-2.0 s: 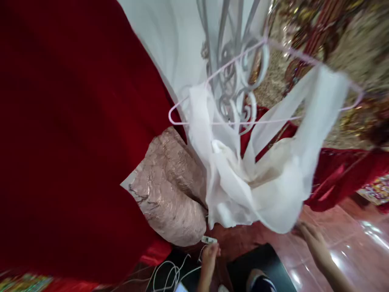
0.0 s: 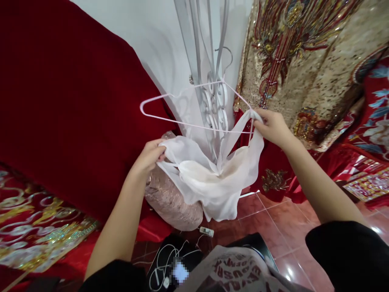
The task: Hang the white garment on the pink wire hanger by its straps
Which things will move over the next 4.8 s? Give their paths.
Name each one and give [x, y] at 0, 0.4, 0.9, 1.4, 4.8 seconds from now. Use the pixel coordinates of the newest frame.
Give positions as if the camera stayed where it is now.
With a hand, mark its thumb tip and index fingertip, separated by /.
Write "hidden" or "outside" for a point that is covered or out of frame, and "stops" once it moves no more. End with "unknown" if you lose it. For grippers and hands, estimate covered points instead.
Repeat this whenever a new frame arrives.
white sheer garment: [214, 178] [225, 184] [232, 190] [211, 193] [240, 173]
pink wire hanger: [204, 105] [200, 101] [221, 103] [221, 103] [226, 106]
left hand: [167, 152]/[168, 147] [186, 162]/[184, 159] [189, 165]/[184, 158] [152, 158]/[134, 146] [190, 113]/[190, 116]

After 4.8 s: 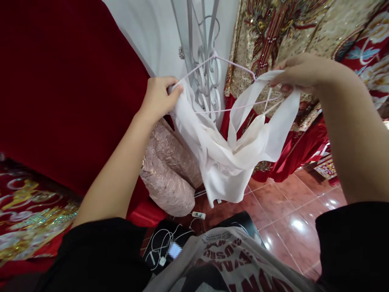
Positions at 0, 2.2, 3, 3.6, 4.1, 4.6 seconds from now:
white sheer garment: [230, 156] [216, 155] [213, 153] [209, 150] [214, 159] [214, 161]
pink wire hanger: [218, 84] [212, 75] [214, 82] [212, 81] [202, 94] [211, 104]
left hand: [181, 90]/[180, 93] [149, 91]/[148, 92] [179, 96]/[171, 85] [152, 106]/[152, 103] [171, 125]/[164, 126] [169, 105]/[164, 99]

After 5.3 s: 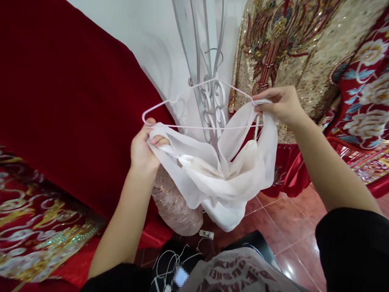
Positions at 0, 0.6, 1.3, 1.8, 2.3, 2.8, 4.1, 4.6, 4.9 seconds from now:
white sheer garment: [222, 177] [225, 171] [229, 182] [210, 186] [214, 186] [202, 167] [204, 171] [222, 173] [233, 168]
pink wire hanger: [210, 103] [215, 105] [221, 105] [221, 105] [222, 106] [222, 106] [221, 106] [224, 107] [220, 105]
left hand: [159, 129]/[150, 122] [166, 127]/[160, 129] [175, 144]/[177, 134] [165, 154]/[162, 140] [167, 135]/[167, 133] [172, 115]/[175, 102] [172, 109]/[182, 111] [191, 110]/[186, 114] [187, 107]/[181, 109]
right hand: [251, 110]/[252, 100] [273, 105]/[265, 106] [275, 149]/[280, 154] [244, 130]/[249, 124] [223, 132]/[218, 130] [223, 131]/[220, 133] [223, 133]/[220, 134] [243, 138]/[236, 125] [299, 105]/[296, 104]

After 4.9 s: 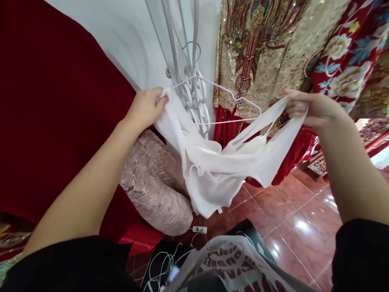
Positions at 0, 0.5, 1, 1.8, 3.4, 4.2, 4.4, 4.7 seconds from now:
white sheer garment: [219, 164] [216, 160] [208, 165] [202, 157] [213, 167] [187, 174] [186, 167] [199, 167]
left hand: [165, 101]/[158, 104] [170, 104]/[171, 108] [163, 106]/[157, 99] [138, 97]/[125, 86] [143, 118]/[147, 124] [96, 127]/[85, 113] [83, 96]/[89, 89] [165, 98]/[154, 82]
right hand: [278, 98]/[275, 98] [220, 92]/[222, 89] [244, 101]/[246, 105] [193, 125]/[193, 128] unknown

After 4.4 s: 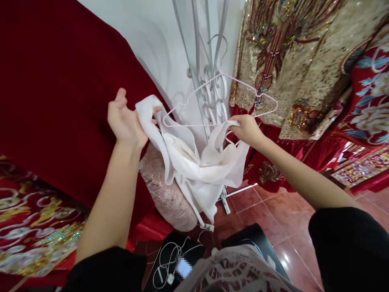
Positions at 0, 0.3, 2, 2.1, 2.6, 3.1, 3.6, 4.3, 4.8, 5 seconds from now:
white sheer garment: [202, 165] [214, 166] [221, 163] [219, 163] [221, 162] [211, 163] [221, 169] [212, 189] [209, 203] [209, 212]
pink wire hanger: [221, 99] [225, 99] [219, 99] [221, 97] [223, 98] [220, 98] [285, 67] [262, 152] [250, 145] [232, 140]
left hand: [120, 95]/[123, 89] [186, 97]/[177, 82] [183, 118]/[172, 103] unknown
right hand: [230, 127]/[224, 128] [228, 129]/[223, 131] [250, 106]/[257, 93] [247, 108]/[252, 91] [215, 127]/[210, 128] [213, 126]/[206, 126] [241, 132]/[254, 109] [251, 130]/[245, 140] [240, 120]/[239, 116] [231, 114]/[229, 105]

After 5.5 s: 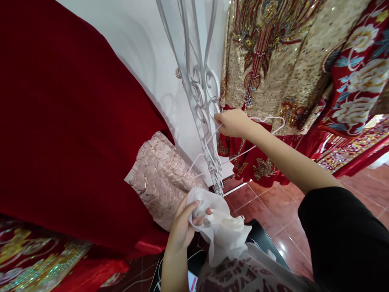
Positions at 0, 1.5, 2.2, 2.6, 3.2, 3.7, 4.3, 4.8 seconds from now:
white sheer garment: [220, 224] [214, 206] [206, 202] [210, 203] [209, 216] [204, 214] [207, 196] [216, 213]
pink wire hanger: [232, 140] [220, 139] stops
left hand: [201, 201]/[199, 200] [178, 173]/[174, 182] [171, 170]/[168, 170] [154, 174]/[153, 175] [178, 166]/[183, 166] [192, 175]/[187, 161] [179, 175]/[172, 166] [196, 171]/[198, 182]
right hand: [221, 128]/[218, 126] [251, 207]/[252, 207] [258, 199]/[255, 195] [263, 163]/[262, 165] [194, 178]/[199, 188] [194, 187]/[197, 184] [203, 169]/[207, 176] [194, 183]/[205, 186]

